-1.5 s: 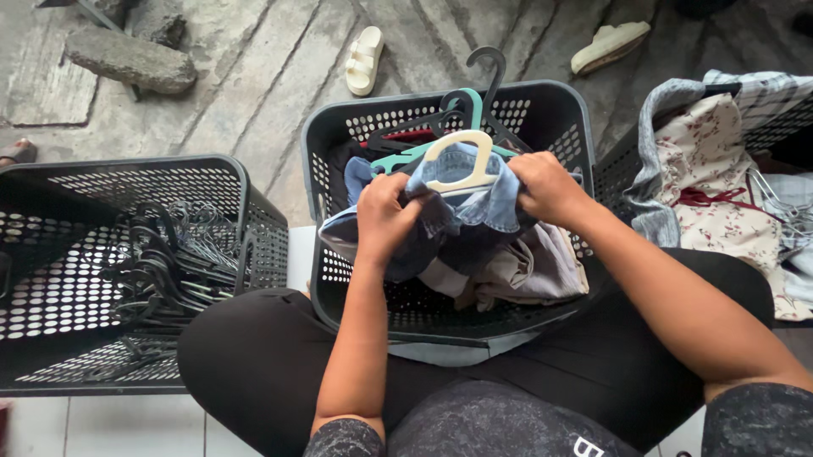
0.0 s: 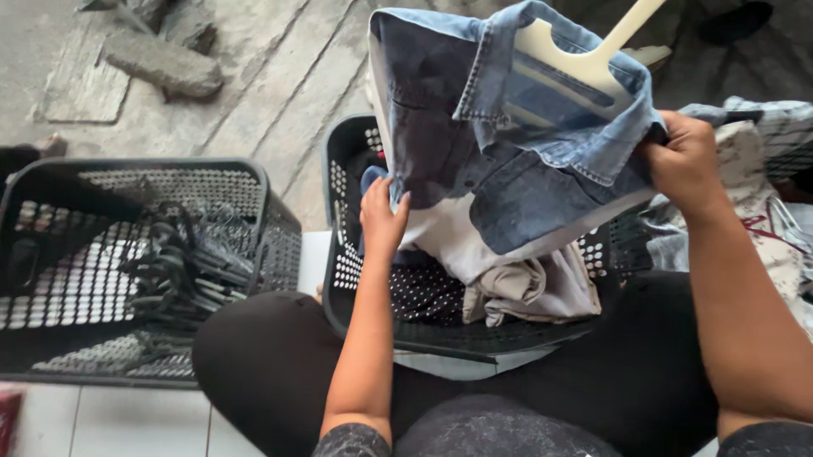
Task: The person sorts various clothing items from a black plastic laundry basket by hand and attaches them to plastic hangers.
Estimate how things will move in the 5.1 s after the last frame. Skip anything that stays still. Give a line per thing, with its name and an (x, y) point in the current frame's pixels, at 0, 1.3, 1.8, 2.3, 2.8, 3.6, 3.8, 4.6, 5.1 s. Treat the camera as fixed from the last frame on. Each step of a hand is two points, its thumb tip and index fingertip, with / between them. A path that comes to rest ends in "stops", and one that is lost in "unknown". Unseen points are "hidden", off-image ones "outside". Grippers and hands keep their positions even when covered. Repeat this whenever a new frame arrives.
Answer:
blue denim and white shirt on a white hanger: (502, 152) outside outside (747, 222) (706, 210) stops
beige drawstring shorts: (506, 289) (506, 289) (506, 289) (506, 289) (506, 289) (467, 274) stops
left hand: (407, 197)/(388, 178) (417, 238)/(406, 226) (418, 242)/(408, 230) (420, 248)/(410, 237) (425, 251)/(413, 242) (448, 260)/(431, 246) stops
right hand: (637, 141)/(625, 129) outside outside (796, 264)/outside unknown

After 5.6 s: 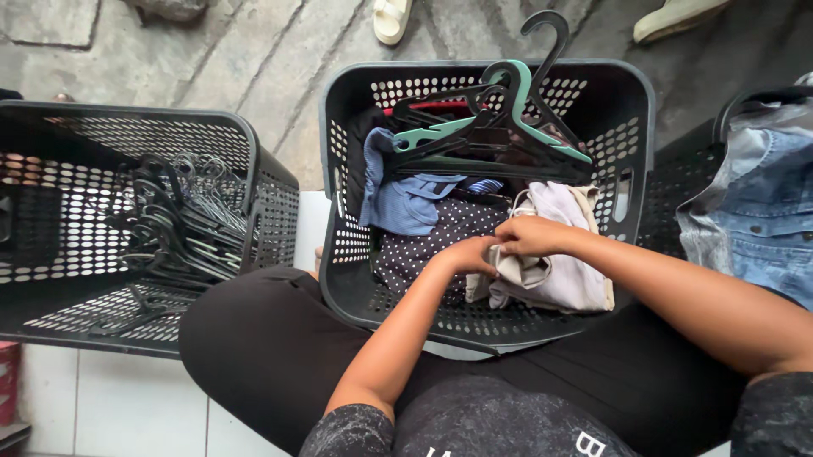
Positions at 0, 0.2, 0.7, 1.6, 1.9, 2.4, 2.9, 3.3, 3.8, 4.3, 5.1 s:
beige drawstring shorts: (512, 269) (511, 267) (491, 249) (442, 209) (468, 229) (471, 249) (472, 254) stops
left hand: (494, 275)/(500, 248) (494, 255)/(494, 250) (467, 216)/(474, 218) (396, 171)/(405, 170) (495, 271)/(490, 271) (458, 223)/(447, 215) (451, 227)/(433, 225) (451, 230)/(443, 223) (463, 214)/(452, 207) (465, 216)/(461, 211) (487, 227)/(490, 216)
right hand: (504, 251)/(507, 247) (504, 251)/(508, 247) (500, 213)/(500, 213) (529, 228)/(514, 186) (525, 229)/(503, 207) (505, 231)/(498, 192) (510, 236)/(509, 217) (519, 236)/(514, 222) (520, 235)/(518, 224) (514, 234)/(515, 222) (510, 226)/(499, 196)

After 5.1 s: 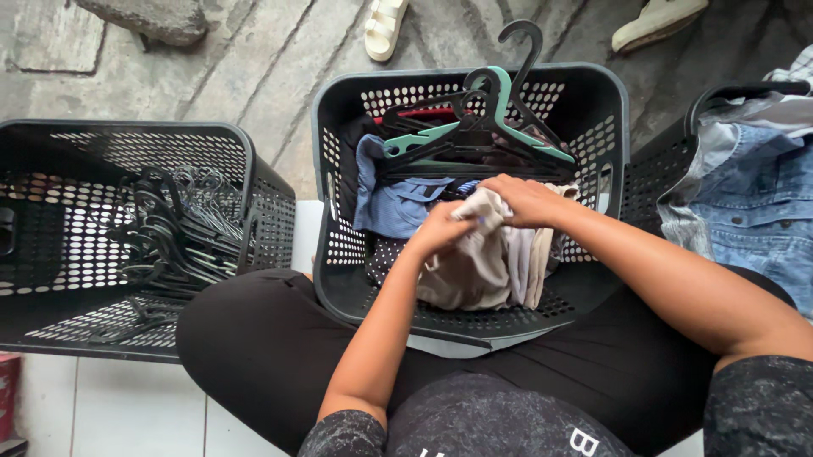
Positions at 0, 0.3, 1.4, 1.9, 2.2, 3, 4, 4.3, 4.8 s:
beige drawstring shorts: (467, 254) (474, 254) (446, 194) (453, 200) (459, 228) (527, 179) (434, 229) (453, 223) (479, 197)
left hand: (475, 222)/(478, 212) (475, 244)/(484, 236) (364, 153)/(367, 149) (387, 161)/(390, 159) (467, 205)/(473, 193) (458, 228)/(461, 216) (478, 239)/(480, 195) (467, 217)/(475, 204) (420, 208)/(422, 196)
right hand: (497, 221)/(485, 191) (495, 242)/(478, 215) (523, 146)/(516, 136) (521, 167)/(517, 150) (506, 207)/(489, 152) (599, 123)/(587, 101) (496, 224)/(485, 208) (509, 193)/(497, 180) (558, 136)/(549, 120)

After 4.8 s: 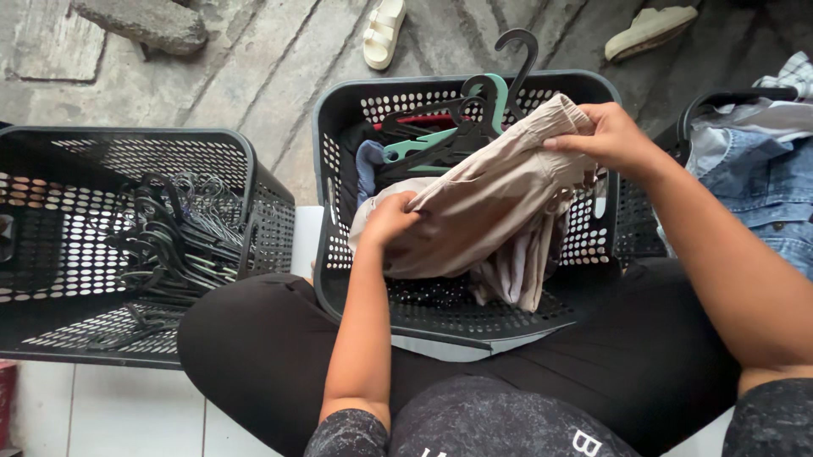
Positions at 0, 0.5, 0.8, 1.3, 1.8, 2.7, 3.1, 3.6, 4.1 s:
beige drawstring shorts: (476, 206) (472, 215) (467, 220) (445, 233) (447, 233) (440, 231) stops
left hand: (418, 217)/(420, 205) (439, 246)/(435, 232) (428, 246)/(427, 232) (476, 219)/(471, 207) (455, 209)/(449, 208) (414, 173)/(404, 183) (398, 186)/(386, 185) (410, 195)/(397, 190) (412, 195)/(397, 193)
right hand: (552, 145)/(543, 131) (544, 158)/(537, 147) (535, 170)/(530, 161) (495, 225)/(491, 210) (486, 237)/(484, 220) (517, 222)/(517, 209) (517, 222)/(523, 208) (510, 197)/(514, 175) (507, 180)/(510, 165)

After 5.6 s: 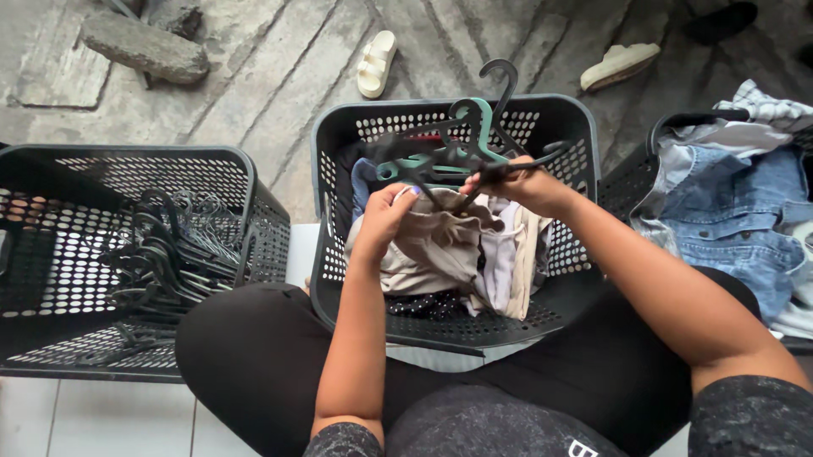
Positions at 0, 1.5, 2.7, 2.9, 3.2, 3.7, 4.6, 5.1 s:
beige drawstring shorts: (429, 244) (420, 225) (426, 247) (427, 250) (435, 234) (444, 232) (456, 208) (383, 181)
black plastic hanger: (480, 171) (481, 162) (465, 214) (459, 217) (472, 181) (486, 172) (535, 139) (571, 114)
left hand: (412, 193)/(417, 194) (356, 174)/(361, 181) (392, 175)/(383, 196) (420, 180)/(411, 197) (398, 175)/(386, 176) (364, 169)/(359, 192) (435, 228)/(421, 203) (467, 253)/(456, 232)
right hand: (485, 188)/(474, 181) (515, 178)/(506, 173) (496, 225)/(489, 224) (484, 229)/(481, 227) (497, 196)/(490, 188) (512, 182)/(504, 179) (541, 162)/(538, 165) (577, 144)/(562, 143)

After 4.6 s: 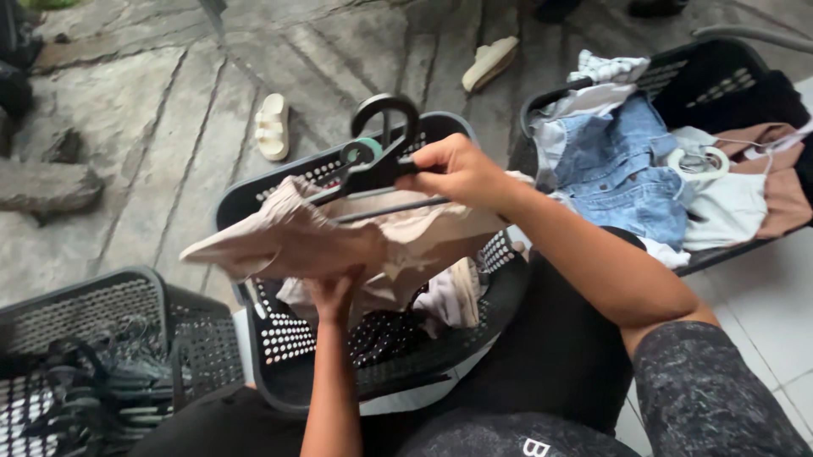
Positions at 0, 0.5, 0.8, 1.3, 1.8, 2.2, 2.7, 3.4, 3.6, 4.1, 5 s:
beige drawstring shorts: (362, 248) (287, 250) (271, 200) (378, 150) (335, 255) (352, 254) (537, 87) (626, 157) (596, 186) (602, 191) (612, 173)
black plastic hanger: (376, 175) (392, 149) (435, 93) (511, 35) (357, 224) (372, 212) (542, 167) (680, 130) (639, 160) (660, 169) (668, 170)
left hand: (359, 269)/(339, 251) (405, 276)/(388, 260) (375, 266)/(366, 245) (272, 278)/(258, 255) (357, 261)/(331, 249) (376, 266)/(351, 239) (396, 257)/(375, 226) (398, 274)/(393, 257) (406, 285)/(401, 269) (402, 292)/(396, 278) (405, 303)/(394, 290)
right hand: (404, 186)/(404, 188) (408, 169)/(399, 171) (435, 129)/(424, 132) (479, 66)/(465, 79) (353, 251)/(349, 236) (368, 264)/(347, 224) (608, 93)/(596, 79) (652, 163)/(669, 139) (611, 189)/(613, 167) (657, 179)/(668, 172) (445, 192)/(437, 176)

